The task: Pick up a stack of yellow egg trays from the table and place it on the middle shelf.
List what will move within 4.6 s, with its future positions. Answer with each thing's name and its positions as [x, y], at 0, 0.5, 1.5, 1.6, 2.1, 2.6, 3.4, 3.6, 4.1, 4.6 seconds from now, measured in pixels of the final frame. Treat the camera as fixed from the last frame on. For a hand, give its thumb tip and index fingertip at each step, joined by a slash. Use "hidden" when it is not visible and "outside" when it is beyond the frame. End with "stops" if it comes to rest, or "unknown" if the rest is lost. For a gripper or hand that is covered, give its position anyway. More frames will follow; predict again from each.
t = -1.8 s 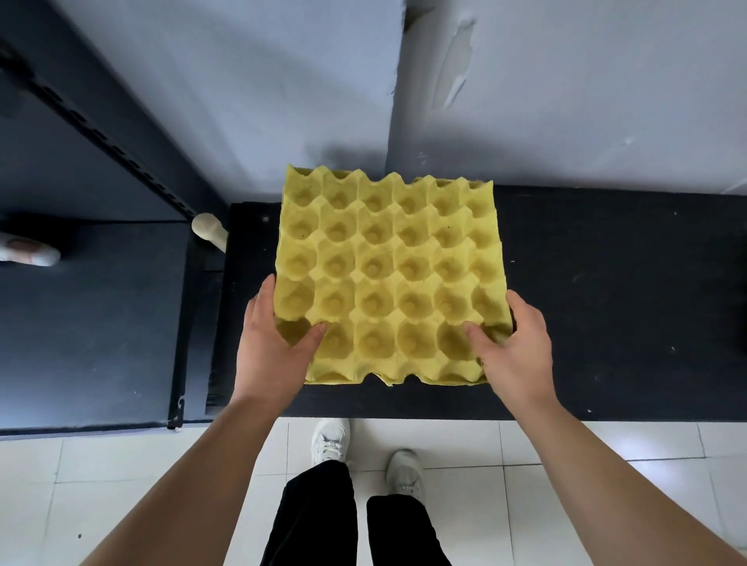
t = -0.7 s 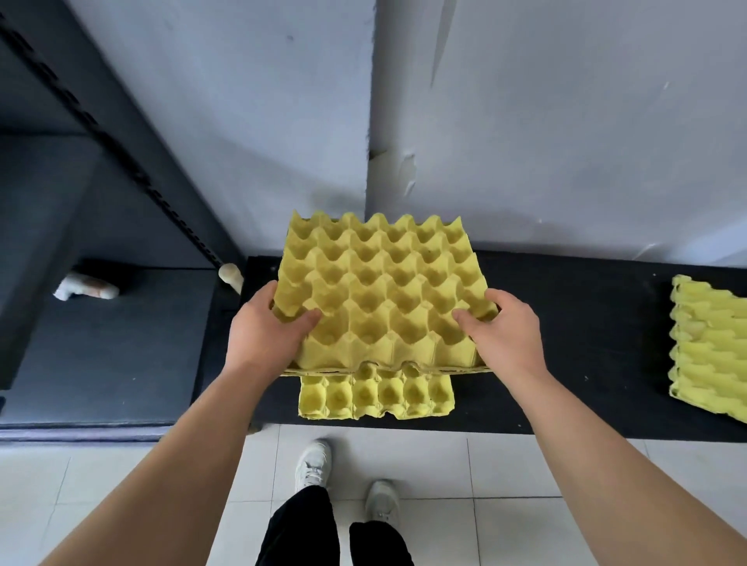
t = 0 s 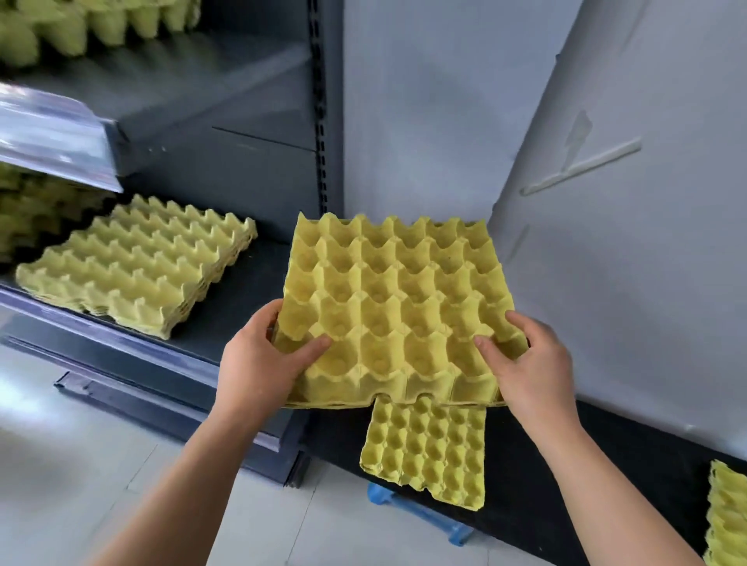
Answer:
stack of yellow egg trays: [397, 309] [115, 283] [65, 227] [71, 231] [62, 227] [22, 230] stops
left hand: [330, 338]/[303, 303] [54, 319]/[23, 281] [25, 234]/[21, 219] [32, 234]/[31, 220] [34, 230]/[41, 223] [43, 259]/[66, 245] [455, 544]/[460, 519] outside/[574, 543] outside outside
right hand: [476, 335]/[505, 308] [227, 299]/[267, 273] [126, 251]/[156, 244] [129, 253]/[158, 247] [128, 254]/[162, 256] [111, 286]/[137, 275] outside outside outside outside

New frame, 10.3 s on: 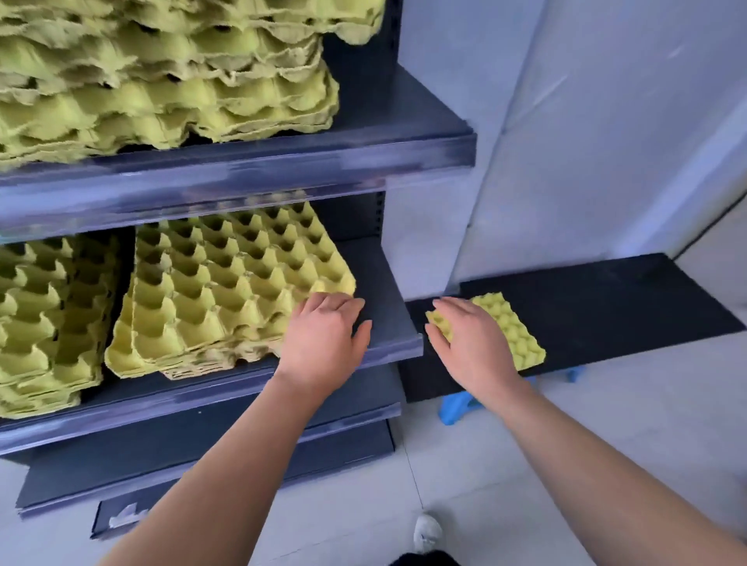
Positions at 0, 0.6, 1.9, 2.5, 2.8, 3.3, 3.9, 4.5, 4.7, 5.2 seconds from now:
stack of yellow egg trays: [500, 331] [500, 331] [480, 333] [517, 289] [510, 274] [383, 295] [241, 285] [217, 275] stops
left hand: [359, 329]/[353, 315] [509, 335]/[502, 323] [483, 351]/[458, 339] [530, 309]/[496, 300] [542, 301]/[493, 290] [393, 358]/[313, 344] [208, 359]/[97, 324] [148, 312]/[77, 295] [138, 313]/[82, 294] [108, 325]/[86, 294]
right hand: [433, 328]/[438, 316] [568, 329]/[569, 322] [519, 336]/[521, 326] [580, 286]/[579, 272] [595, 269]/[589, 252] [486, 295]/[485, 265] [315, 295]/[332, 256] [259, 274]/[283, 241] [253, 275]/[278, 246] [253, 288]/[265, 268]

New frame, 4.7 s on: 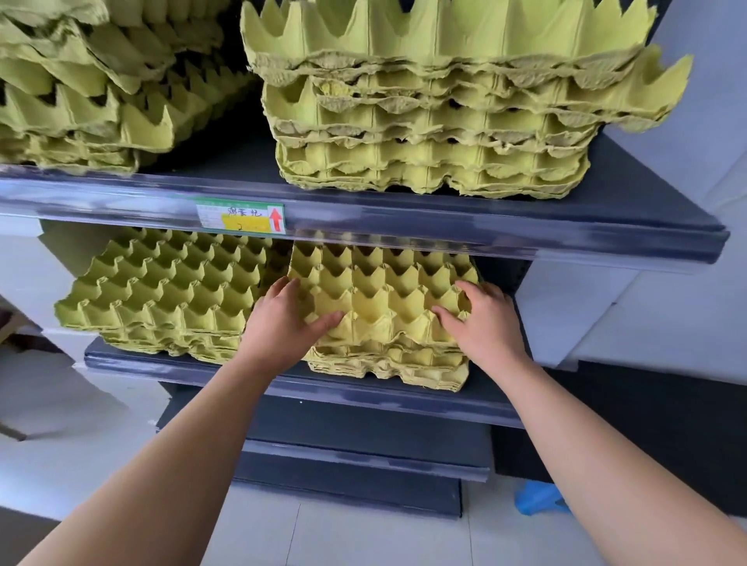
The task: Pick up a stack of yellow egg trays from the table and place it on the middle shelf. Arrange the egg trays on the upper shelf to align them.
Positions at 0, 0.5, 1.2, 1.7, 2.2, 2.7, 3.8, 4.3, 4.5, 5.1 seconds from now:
pale yellow egg tray: outside outside outside outside outside [30, 3] outside outside outside outside
left hand: [342, 313]/[299, 284] [329, 319]/[312, 287] [71, 190]/[62, 150] outside outside outside outside outside outside outside
right hand: [433, 307]/[455, 284] [443, 321]/[451, 305] [181, 164]/[207, 128] outside outside outside outside outside outside outside

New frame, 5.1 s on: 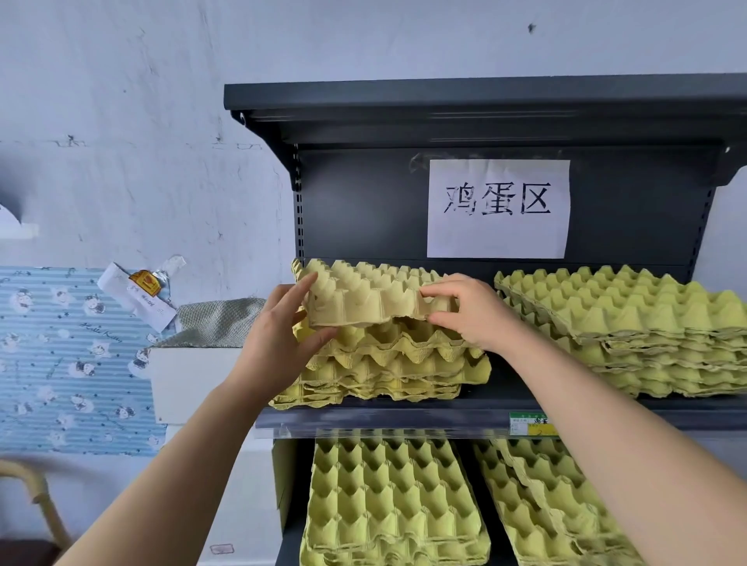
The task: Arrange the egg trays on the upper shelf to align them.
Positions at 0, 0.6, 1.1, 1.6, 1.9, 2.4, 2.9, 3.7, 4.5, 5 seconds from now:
pale yellow egg tray: [373, 292] [371, 276] [384, 297] [395, 290] [386, 250] [387, 303] [404, 304] [383, 294] [368, 298] [371, 283]
left hand: [336, 331]/[315, 270] [312, 319]/[309, 259] [357, 324]/[350, 312] [335, 306]/[333, 292] [347, 286]/[347, 280] [372, 336]/[363, 333] [358, 347]/[355, 322] [327, 347]/[325, 320] [327, 336]/[329, 313] [314, 326]/[313, 300]
right hand: [428, 315]/[418, 287] [440, 303]/[428, 277] [444, 310]/[425, 279] [437, 318]/[431, 301] [460, 299]/[455, 289] [467, 325]/[460, 323] [455, 330]/[457, 316] [442, 336]/[444, 313] [434, 336]/[437, 313] [432, 326]/[439, 302]

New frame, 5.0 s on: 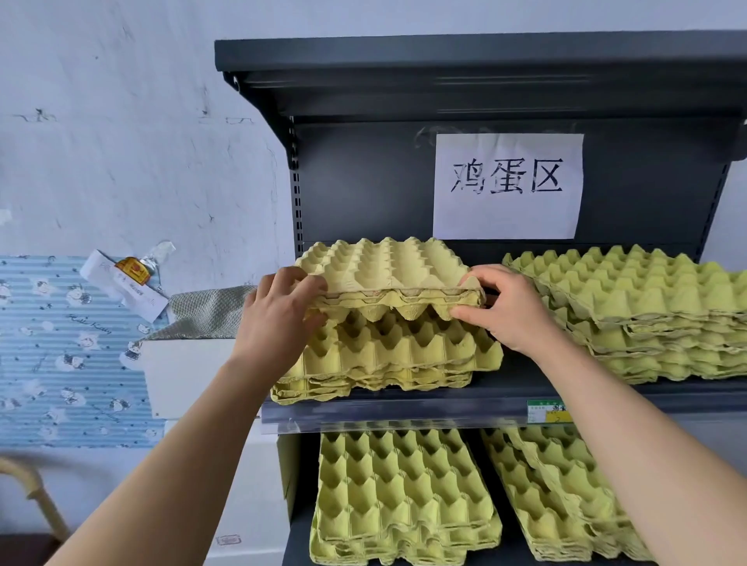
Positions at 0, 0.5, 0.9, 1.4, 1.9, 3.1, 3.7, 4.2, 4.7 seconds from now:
pale yellow egg tray: [385, 268] [368, 290] [381, 278] [374, 287] [374, 280] [393, 295] [390, 282] [363, 298] [371, 314]
left hand: [322, 316]/[320, 287] [312, 355]/[273, 302] [310, 375]/[296, 347] [309, 380]/[311, 355] [325, 338]/[311, 305] [441, 350]/[410, 328] [345, 341]/[339, 309] [301, 330]/[304, 305] [337, 387]/[306, 341]
right hand: [449, 313]/[456, 288] [432, 341]/[440, 318] [450, 322]/[460, 301] [435, 329]/[448, 305] [425, 323]/[444, 294] [459, 333]/[445, 275] [433, 317]/[426, 277] [402, 329]/[397, 286] [421, 352]/[424, 304]

